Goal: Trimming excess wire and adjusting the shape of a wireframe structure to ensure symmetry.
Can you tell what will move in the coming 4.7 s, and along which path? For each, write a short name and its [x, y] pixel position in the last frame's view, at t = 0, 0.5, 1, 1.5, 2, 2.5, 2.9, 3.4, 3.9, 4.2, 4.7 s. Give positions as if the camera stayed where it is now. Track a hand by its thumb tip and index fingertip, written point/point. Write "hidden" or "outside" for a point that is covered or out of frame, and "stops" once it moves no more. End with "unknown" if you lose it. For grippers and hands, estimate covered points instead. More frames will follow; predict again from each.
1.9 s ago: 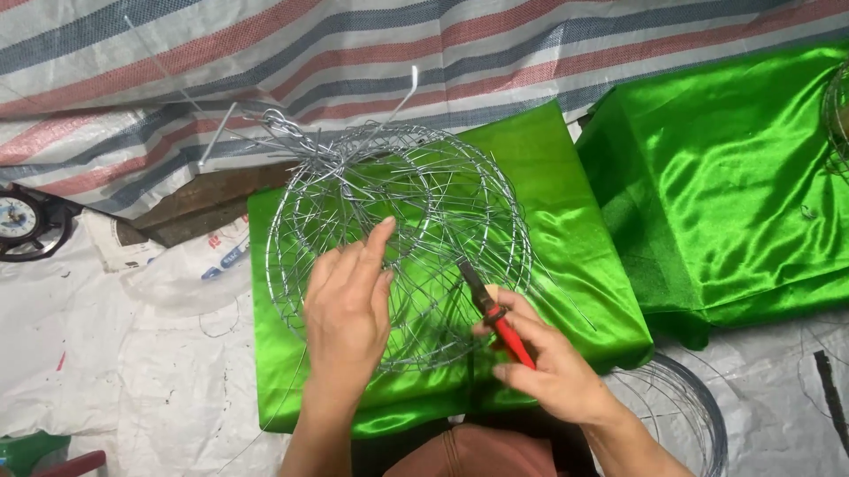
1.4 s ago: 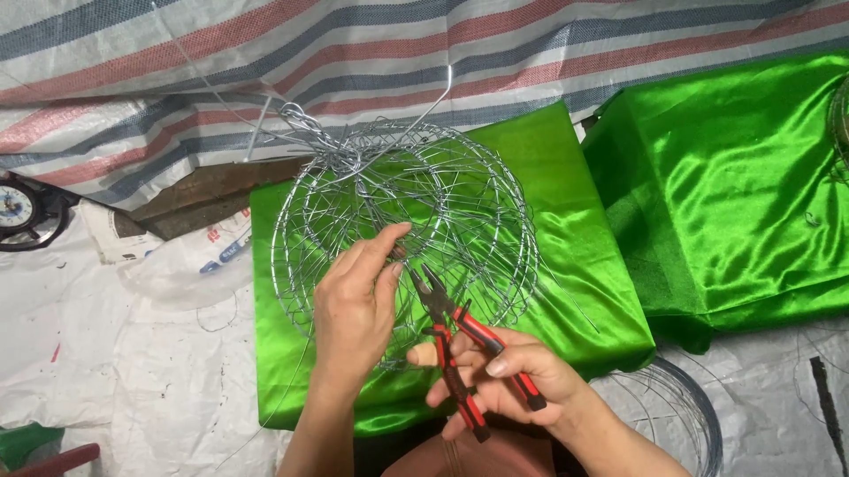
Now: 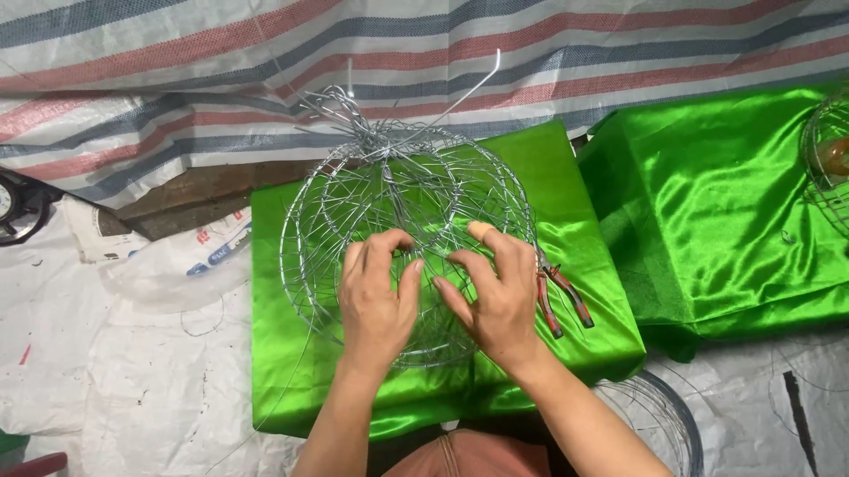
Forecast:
red and black pliers: [556, 288] [556, 288] [556, 288] [556, 288] [556, 288] [556, 288] [556, 288] [556, 288] [553, 280] [551, 285] [577, 297]
left hand: [413, 260]/[411, 238] [420, 256]/[428, 244] [418, 262]/[412, 237] [403, 260]/[394, 225] [365, 242]/[390, 233] [379, 214]/[407, 205] [431, 199]/[453, 198] [418, 184]/[433, 169] [421, 242]/[418, 214] [430, 241]/[421, 229] [422, 237]/[417, 231]
right hand: [433, 276]/[453, 255] [441, 267]/[442, 246] [440, 258]/[442, 246] [439, 267]/[436, 238] [434, 260]/[429, 254] [430, 253]/[429, 253] [424, 253]/[421, 238] [429, 264]/[417, 243] [532, 268]/[534, 264] [547, 312]/[558, 307] [585, 317]/[591, 318]

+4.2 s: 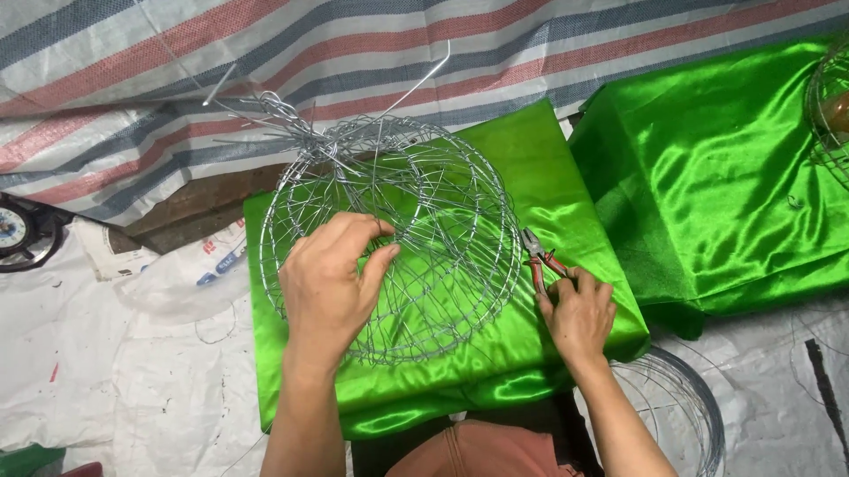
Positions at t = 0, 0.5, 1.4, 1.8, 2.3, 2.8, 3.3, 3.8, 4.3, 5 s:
silver wire cage frame: [390, 240] [387, 245] [382, 239] [383, 234] [385, 234] [383, 233] [382, 232] [378, 239] stops
red and black pliers: [548, 272] [575, 282] [446, 333] [453, 332] [441, 333] [446, 333] [437, 328] [499, 276] [487, 253] [462, 257]
left hand: [401, 242]/[392, 231] [396, 238]/[391, 233] [385, 243]/[391, 247] [391, 241]/[395, 237] [389, 246]/[395, 245] [390, 248]/[395, 246] [384, 245]/[391, 244] [387, 247]/[393, 244] [393, 248]/[397, 246] [378, 241]/[385, 236]
right hand: [545, 300]/[556, 294] [584, 302]/[591, 303] [476, 387]/[414, 341] [489, 380]/[419, 341] [465, 379]/[410, 346] [468, 377]/[433, 348] [444, 372]/[450, 371] [525, 287]/[507, 279] [481, 269]/[417, 226] [487, 254]/[457, 225]

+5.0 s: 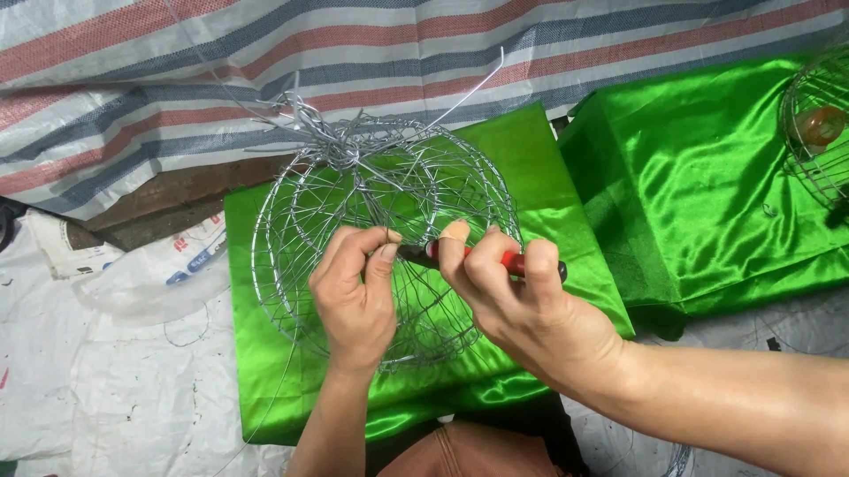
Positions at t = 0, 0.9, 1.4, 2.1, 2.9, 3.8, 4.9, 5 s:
silver wire cage frame: [383, 241] [391, 236] [392, 237] [402, 238] [398, 237] [406, 247] [417, 253] [416, 256]
red and black pliers: [484, 260] [475, 273] [467, 282] [492, 253] [508, 235] hidden [551, 287] [551, 287]
left hand: [389, 241]/[395, 235] [395, 234]/[392, 223] [389, 219]/[382, 194] [395, 208]/[390, 194] [402, 214]/[358, 171] [409, 208]/[312, 142] [353, 187]/[316, 168] [353, 192]/[317, 160]
right hand: [509, 256]/[476, 226] [509, 298]/[489, 283] [502, 301]/[482, 286] [525, 269]/[506, 264] [526, 261]/[503, 235] [503, 262]/[505, 247] [388, 243]/[403, 239] [384, 239]/[404, 238]

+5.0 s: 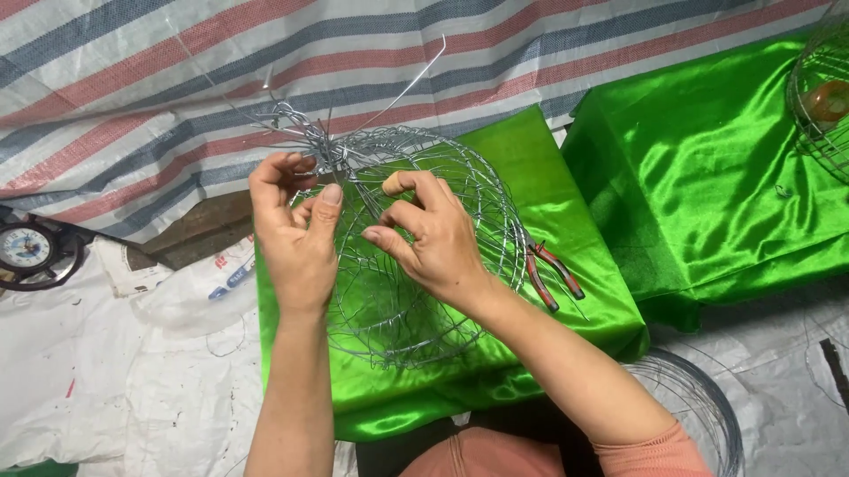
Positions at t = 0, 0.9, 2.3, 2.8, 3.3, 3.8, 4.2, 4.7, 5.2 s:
silver wire cage frame: [397, 241] [392, 243] [380, 237] stops
left hand: [333, 183]/[303, 158] [311, 338]/[259, 332] [363, 274]/[332, 230] [388, 290]/[330, 253] [401, 298]/[336, 251] [461, 400]/[442, 369] [481, 399]/[442, 363] [476, 382]/[449, 365] [486, 373]/[425, 331]
right hand: [367, 228]/[389, 228] [485, 267]/[488, 248] [505, 331]/[499, 321] [423, 352]/[446, 323] [431, 341]/[441, 325] [462, 333]/[459, 328] [467, 306]/[448, 326] [452, 313]/[451, 320] [472, 305]/[457, 322]

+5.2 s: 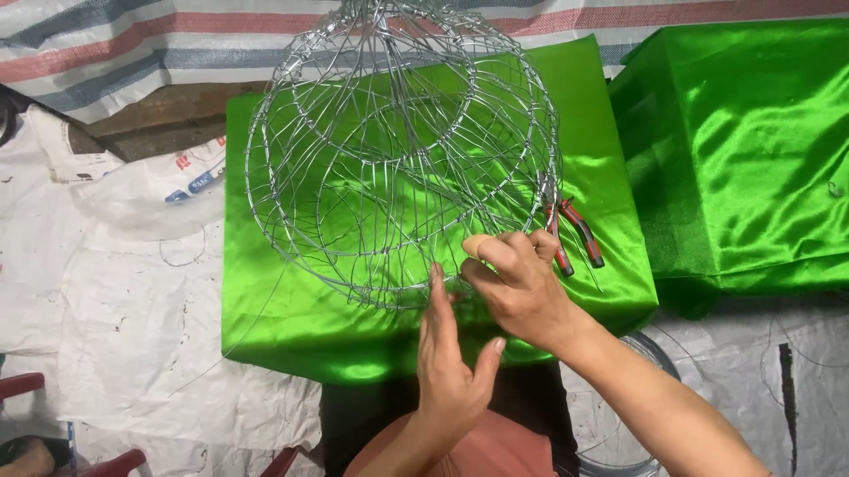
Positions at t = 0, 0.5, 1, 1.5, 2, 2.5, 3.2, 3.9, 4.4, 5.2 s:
left hand: [499, 337]/[436, 278] [453, 320]/[434, 281] [452, 315]/[445, 293] [432, 278]/[466, 263] [448, 285]/[462, 279] [433, 302]/[417, 283] [462, 279]/[433, 281] [461, 264]/[426, 277] [434, 288]/[432, 276] [429, 168]/[437, 186]
right hand: [497, 257]/[474, 274] [473, 266]/[460, 268] [501, 284]/[499, 282] [457, 290]/[480, 278] [453, 296]/[466, 288] [460, 309]/[468, 285] [462, 304]/[458, 283] [468, 279]/[462, 244] [445, 202]/[446, 190] [395, 253]/[458, 169]

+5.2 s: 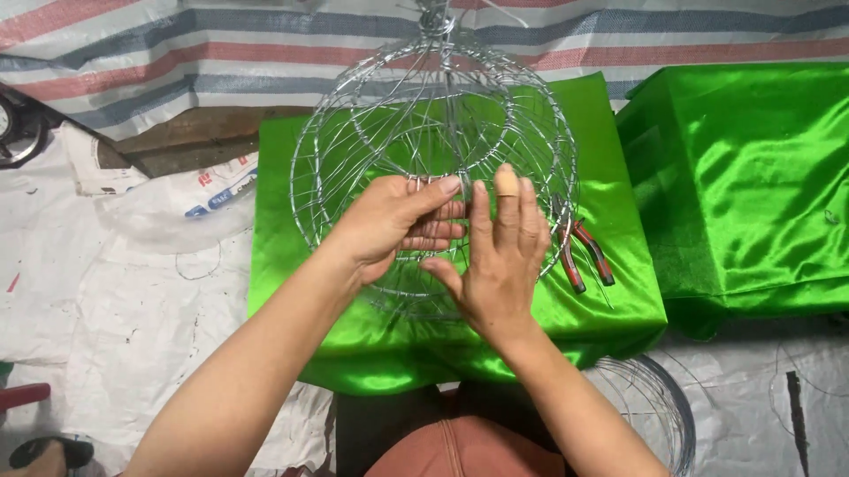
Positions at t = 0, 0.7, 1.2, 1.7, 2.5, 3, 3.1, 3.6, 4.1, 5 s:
silver wire cage frame: [434, 172] [429, 166] [427, 160] [423, 153] [389, 151] [386, 166] [389, 166] [387, 168] [389, 166] [399, 171]
left hand: [458, 184]/[462, 201] [449, 179]/[451, 193] [445, 160]/[448, 160] [412, 128]/[411, 121] [434, 333]/[437, 317] [426, 303]/[422, 296] [430, 304]/[426, 301] [447, 294]/[442, 294] [460, 295]/[459, 294] [457, 299]/[471, 286]
right hand: [421, 262]/[481, 186] [407, 248]/[477, 180] [537, 303]/[542, 274] [543, 333]/[539, 316] [473, 289]/[458, 274] [464, 290]/[453, 288] [464, 291]/[453, 290] [461, 289]/[449, 289] [480, 315]/[460, 320] [460, 301]/[458, 300]

